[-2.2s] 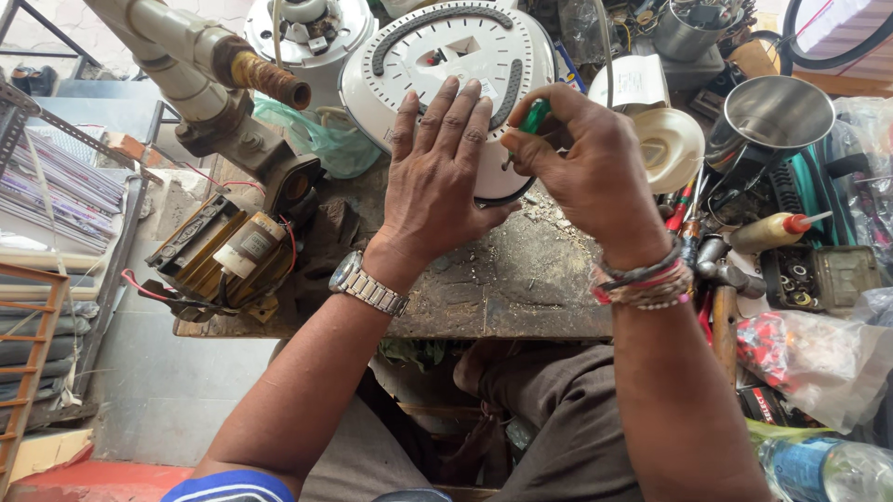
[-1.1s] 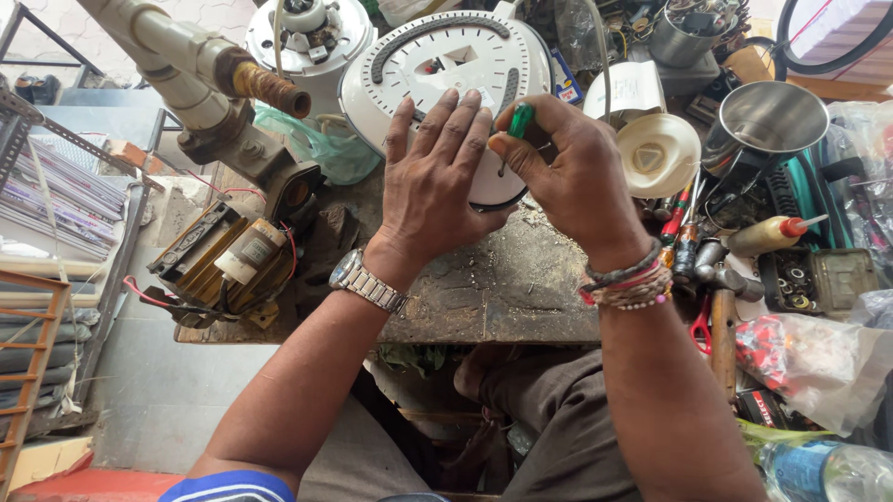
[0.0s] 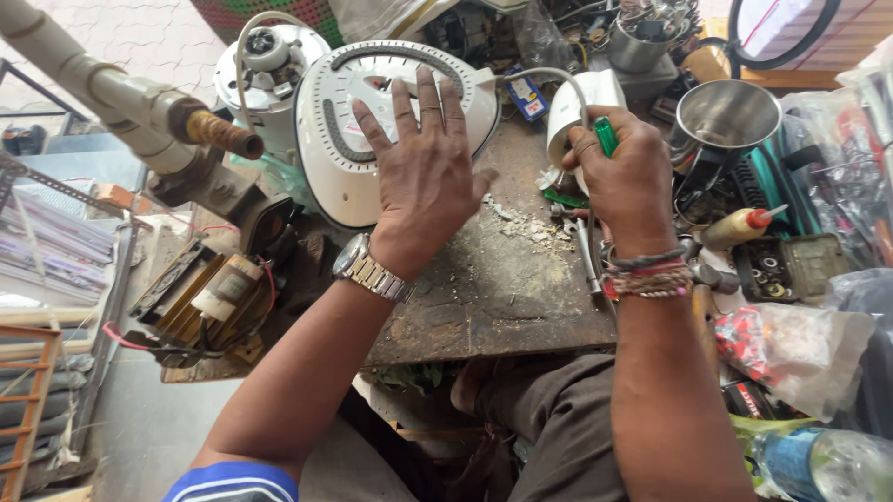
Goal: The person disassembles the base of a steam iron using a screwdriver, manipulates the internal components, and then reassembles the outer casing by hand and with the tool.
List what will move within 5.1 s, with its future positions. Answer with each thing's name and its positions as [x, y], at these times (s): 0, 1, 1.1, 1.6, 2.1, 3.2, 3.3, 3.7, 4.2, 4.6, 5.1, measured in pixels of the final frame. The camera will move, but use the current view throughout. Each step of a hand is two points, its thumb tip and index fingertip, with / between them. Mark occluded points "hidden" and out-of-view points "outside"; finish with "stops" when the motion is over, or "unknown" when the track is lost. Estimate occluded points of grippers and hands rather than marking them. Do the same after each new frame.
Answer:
white appliance base with power cord: [393, 125] [377, 107] [385, 111] [378, 112] [375, 117] [375, 139] [378, 140] [380, 137] stops
green-handled screwdriver: [606, 137] [569, 196] [569, 192] [548, 189] [556, 139] [442, 198] [447, 198] [464, 185] [464, 187] [458, 180] [457, 192]
left hand: [495, 182]/[446, 82] [432, 190]/[418, 115] [423, 202]/[416, 123] [429, 214]/[420, 133] [436, 218]/[416, 127] [450, 249]/[430, 183] [452, 249]/[436, 179] [456, 242]/[442, 168] [460, 239]/[444, 169] [459, 239]/[448, 168] [459, 240]/[452, 166]
right hand: [572, 131]/[579, 117] [536, 206]/[535, 201] [534, 206]/[536, 202] [527, 201]/[539, 202] [531, 155]/[535, 138] [431, 216]/[415, 173] [434, 215]/[419, 171] [451, 200]/[441, 157] [451, 203]/[437, 158] [443, 196]/[434, 145] [447, 201]/[430, 157]

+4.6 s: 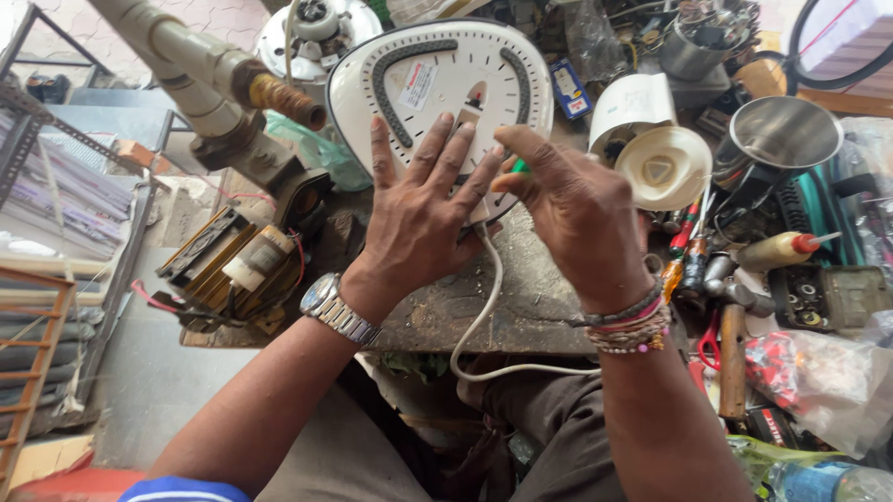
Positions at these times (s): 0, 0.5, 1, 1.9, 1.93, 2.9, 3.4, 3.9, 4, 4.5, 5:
right hand: [500, 181]/[501, 127] [505, 186]/[498, 138] [510, 188]/[500, 148] [508, 182]/[492, 141] [507, 183]/[492, 139] [511, 181]/[489, 152] [512, 182]/[487, 155] [507, 190]/[480, 148] [510, 188]/[482, 150] [512, 185]/[487, 138] [505, 178]/[483, 151]

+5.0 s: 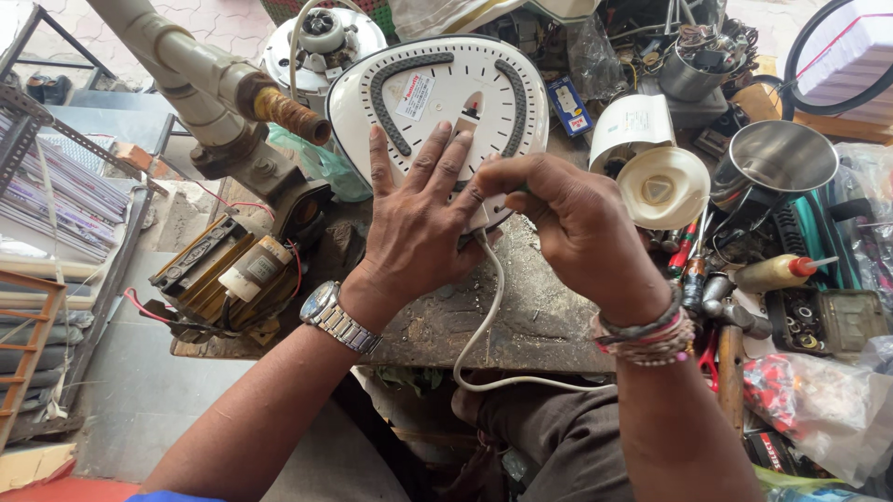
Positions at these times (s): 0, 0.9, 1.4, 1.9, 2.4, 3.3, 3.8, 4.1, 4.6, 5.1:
green-handled screwdriver: [520, 188] [524, 186] [522, 185] [533, 181] [531, 195] [543, 187] [550, 183] [537, 186] [534, 167] [580, 165]
left hand: [494, 236]/[491, 169] [491, 239]/[495, 158] [499, 236]/[499, 164] [499, 239]/[501, 163] [503, 238]/[506, 163] [506, 238]/[520, 169] [498, 233]/[503, 162] [496, 235]/[498, 158] [494, 228]/[496, 154] [486, 219]/[470, 133]
right hand: [505, 196]/[485, 169] [510, 192]/[493, 153] [511, 199]/[491, 153] [526, 193]/[506, 151] [536, 203]/[523, 166] [534, 187]/[562, 206] [522, 193]/[507, 158] [510, 195]/[503, 136] [512, 167]/[526, 131] [560, 166]/[559, 140]

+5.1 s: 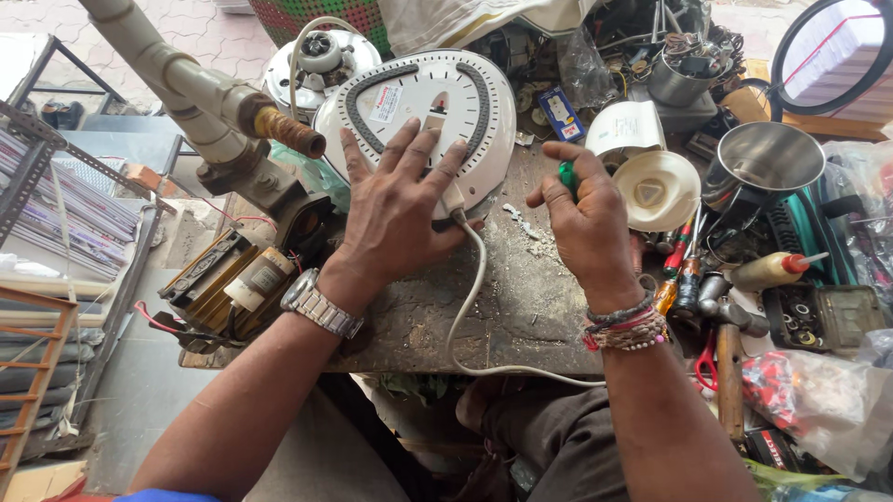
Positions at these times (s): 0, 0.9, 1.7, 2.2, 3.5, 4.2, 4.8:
white appliance base with power cord: [414, 132] [413, 131] [445, 143] [445, 139] [437, 140] [437, 143] [428, 141]
green-handled screwdriver: [567, 174] [595, 159] [530, 212] [510, 206] [505, 203] [511, 202] hidden
left hand: [477, 228]/[460, 146] [487, 218]/[456, 141] [502, 244]/[494, 174] [500, 240]/[494, 170] [497, 239]/[483, 168] [497, 235]/[483, 163] [489, 236]/[474, 162]
right hand: [547, 176]/[545, 150] [568, 164]/[591, 124] [510, 225]/[510, 198] [499, 219]/[485, 176] [497, 213]/[482, 165] [497, 205]/[482, 165] [503, 201]/[536, 204]

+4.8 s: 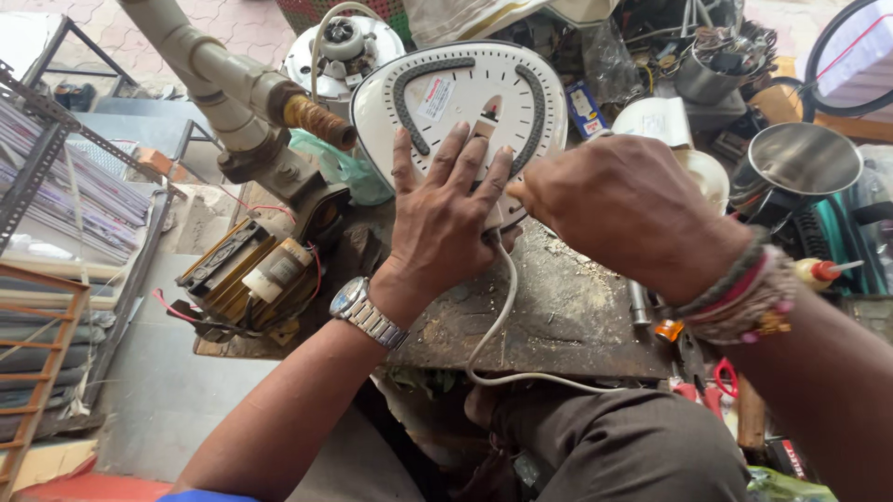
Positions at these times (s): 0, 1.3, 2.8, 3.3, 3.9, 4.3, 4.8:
white appliance base with power cord: [459, 132] [451, 135] [451, 129] [464, 123] [463, 139] [467, 169] [458, 187]
green-handled screwdriver: hidden hidden hidden [684, 152] [654, 146] [655, 162] [623, 185]
left hand: [516, 234]/[506, 156] [518, 219]/[494, 147] [521, 216]/[490, 133] [500, 222]/[495, 149] [554, 197]/[517, 88] [549, 246]/[515, 139] [545, 266]/[515, 172]
right hand: [537, 199]/[570, 203] [514, 176]/[507, 157] [548, 110]/[572, 133] [661, 134]/[669, 134] [627, 141]/[637, 129] [643, 153]/[662, 120] [610, 187]/[614, 145]

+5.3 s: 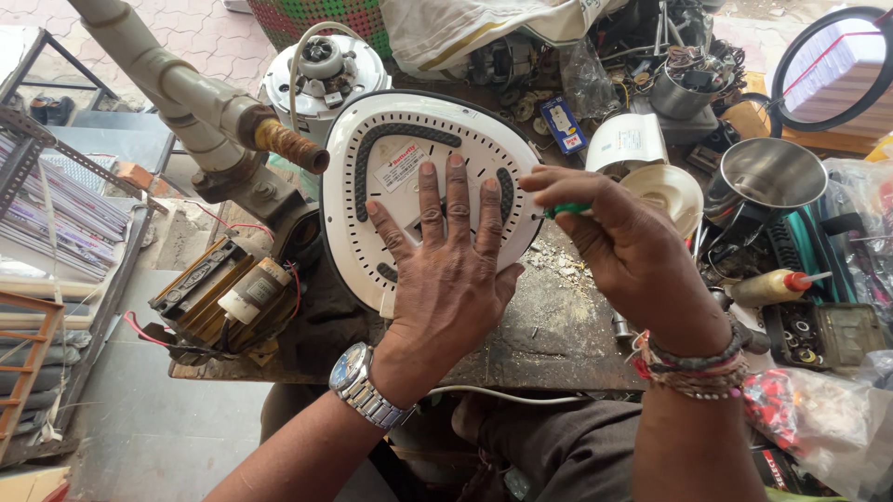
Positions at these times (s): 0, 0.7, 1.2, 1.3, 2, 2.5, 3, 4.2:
white appliance base with power cord: [430, 198] [429, 195] [429, 193] [430, 194] [428, 195] [430, 190] [430, 169] [431, 164]
green-handled screwdriver: [564, 209] hidden hidden hidden [548, 200] [568, 182] [667, 175] [703, 204]
left hand: [521, 271]/[489, 181] [521, 266]/[489, 178] [518, 264]/[488, 177] [518, 263]/[488, 176] [520, 257]/[484, 171] [522, 257]/[485, 170] [522, 210]/[477, 127] [448, 240]/[428, 184]
right hand: [555, 218]/[541, 194] [524, 204]/[522, 168] [524, 200]/[517, 165] [533, 206]/[518, 172] [544, 213]/[520, 184] [545, 184]/[551, 156] [648, 151]/[672, 130] [681, 167]/[655, 165]

